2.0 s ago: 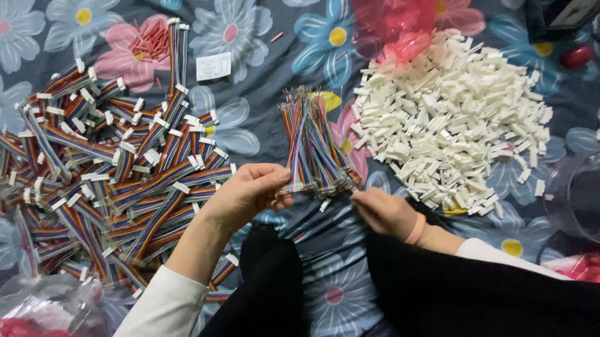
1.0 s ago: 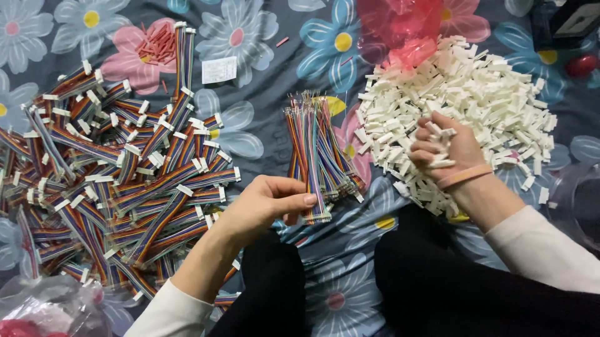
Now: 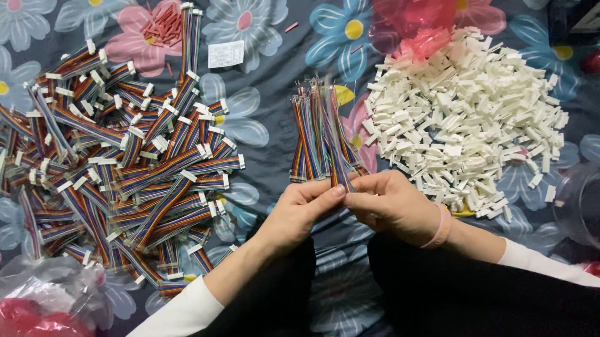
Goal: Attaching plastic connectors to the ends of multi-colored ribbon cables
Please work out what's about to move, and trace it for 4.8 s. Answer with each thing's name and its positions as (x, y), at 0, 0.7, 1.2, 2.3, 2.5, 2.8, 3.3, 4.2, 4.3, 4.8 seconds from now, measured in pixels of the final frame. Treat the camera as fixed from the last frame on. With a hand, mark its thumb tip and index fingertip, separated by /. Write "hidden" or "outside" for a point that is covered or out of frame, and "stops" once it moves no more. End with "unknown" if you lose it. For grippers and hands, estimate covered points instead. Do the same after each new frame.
rainbow ribbon cable: (335, 145) (315, 164) (328, 223) (326, 230) (328, 231) (328, 233) stops
left hand: (340, 188)/(344, 198) (323, 146)/(324, 157) (349, 191)/(351, 196) (352, 201)/(356, 201) (356, 201)/(356, 202) (355, 203)/(348, 209) (358, 205)/(358, 205) (354, 203)/(356, 205) (354, 205)/(356, 205) (359, 207)/(362, 208)
right hand: (342, 201)/(340, 205) (339, 219)/(341, 226) (353, 165)/(340, 171) (352, 178)/(344, 177) (348, 174)/(334, 178) (344, 179)/(331, 187) (346, 174)/(340, 181) (351, 176)/(342, 183) stops

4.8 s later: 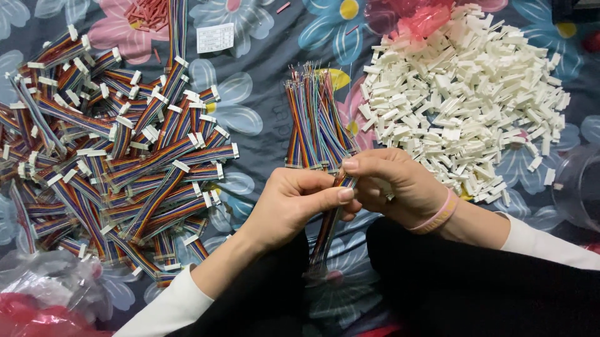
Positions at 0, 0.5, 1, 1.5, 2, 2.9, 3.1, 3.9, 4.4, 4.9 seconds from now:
rainbow ribbon cable: (326, 225) (330, 234) (335, 223) (365, 204) (370, 210) (352, 211) (341, 217) (324, 219) (321, 213) (316, 200)
left hand: (355, 194)/(358, 195) (355, 198)/(354, 203) (353, 196)/(348, 205) unknown
right hand: (344, 164)/(337, 173) (338, 174)/(329, 176) (353, 158)/(346, 163) (373, 143)/(372, 150) (376, 150)/(377, 156) (364, 150)/(363, 158) (364, 151)/(357, 170) (364, 144)/(363, 186) (367, 145)/(374, 187) (364, 150)/(361, 171)

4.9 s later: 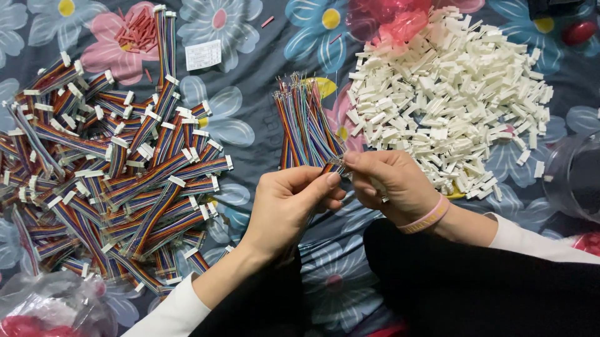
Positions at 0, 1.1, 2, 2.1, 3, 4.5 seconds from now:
rainbow ribbon cable: (307, 206) (284, 209) (294, 221) (296, 221) (284, 218) (275, 225)
handful of white plastic connectors: (380, 189) (365, 189) (359, 209) (360, 208) (371, 204) (366, 196)
left hand: (338, 177)/(342, 179) (321, 201)/(328, 200) (327, 201)/(336, 200) (330, 204)/(340, 203) (323, 208)/(327, 213) (318, 216)/(316, 222)
right hand: (351, 155)/(349, 175) (346, 180)/(334, 175) (333, 192)/(326, 193) (330, 189)/(322, 191) (338, 196)/(332, 191) (334, 204)/(328, 196)

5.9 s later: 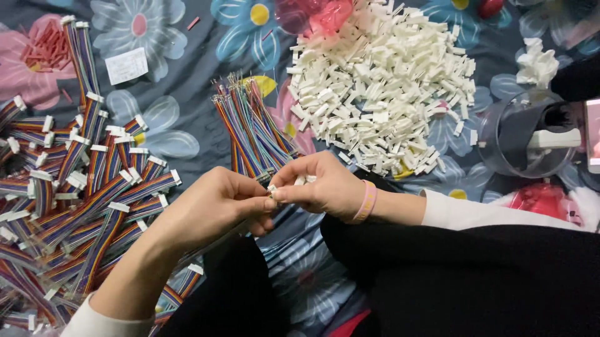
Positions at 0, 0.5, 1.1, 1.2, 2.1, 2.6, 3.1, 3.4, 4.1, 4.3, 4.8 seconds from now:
rainbow ribbon cable: (223, 232) (221, 232) (226, 206) (223, 207) (238, 222) (237, 224) (112, 204) stops
handful of white plastic connectors: (305, 181) (301, 185) (308, 171) (307, 168) (315, 172) (311, 173) (318, 175) (315, 183) (312, 189) stops
white plastic connector: (273, 191) (270, 195) (272, 172) (272, 171) (287, 181) (282, 182) (216, 182) (177, 182) (57, 182) stops
left hand: (276, 206)/(276, 216) (274, 212)/(273, 225) (271, 187)/(271, 202) (275, 191)/(278, 197) (250, 195)/(251, 205) (256, 193)/(257, 201) (263, 167)/(234, 172) (254, 168)/(233, 163) (235, 157)/(222, 151) (249, 165)/(229, 157) (238, 164)/(226, 158)
right hand: (274, 196)/(272, 188) (270, 199)/(267, 189) (275, 179)/(275, 172) (276, 179)/(275, 173) (283, 185)/(281, 180) (279, 187)/(279, 184) (295, 147)/(290, 158) (288, 162)/(284, 171) (284, 167)/(281, 176) stops

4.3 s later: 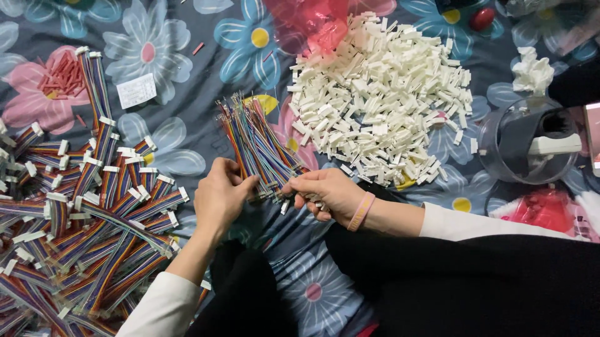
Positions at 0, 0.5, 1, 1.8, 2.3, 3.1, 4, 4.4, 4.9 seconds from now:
handful of white plastic connectors: (317, 201) (316, 203) (313, 217) hidden hidden hidden hidden hidden hidden
rainbow ribbon cable: (236, 154) (235, 157) (254, 163) (241, 169) (246, 185) (278, 233) (278, 234) (278, 240) (275, 243)
left hand: (255, 179)/(236, 172) (245, 178)/(234, 173) (262, 167)/(266, 172) (235, 146)/(239, 152) (217, 146)/(228, 140) (295, 199)/(294, 200) (298, 205)/(298, 207) stops
right hand: (289, 181)/(288, 190) (289, 182)/(286, 191) (277, 208)/(276, 211) (285, 211)/(289, 212) (289, 232)/(286, 233) (282, 177)/(282, 186) (286, 180)/(285, 188) (288, 180)/(289, 190) (281, 187)/(281, 192)

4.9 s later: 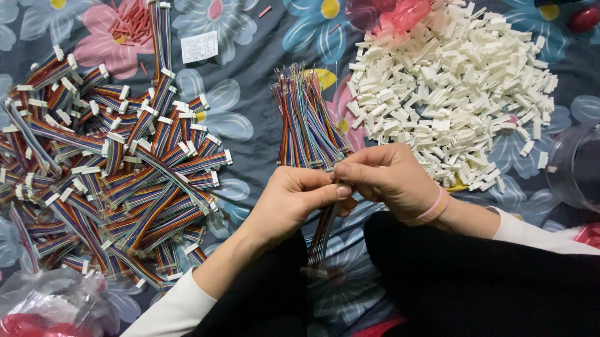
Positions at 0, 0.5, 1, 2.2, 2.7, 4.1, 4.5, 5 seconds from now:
rainbow ribbon cable: (324, 223) (326, 207) (326, 205) (293, 215) (294, 219) (278, 222) (277, 224) (272, 225)
white plastic connector: hidden hidden hidden hidden (330, 187) (334, 195) (333, 198) (330, 203)
left hand: (352, 191)/(354, 191) (350, 173)/(357, 170) (347, 170)/(355, 166) (329, 195)/(338, 195) (334, 211)/(342, 212) (328, 214)/(324, 216) (326, 215)/(321, 217) (322, 216)/(320, 217)
right hand: (339, 167)/(337, 173) (343, 148)/(340, 153) (345, 149)/(341, 153) (340, 188)/(333, 179) (332, 196)/(328, 192) (338, 197)/(333, 194) (335, 203)/(334, 198) (332, 207)/(331, 200)

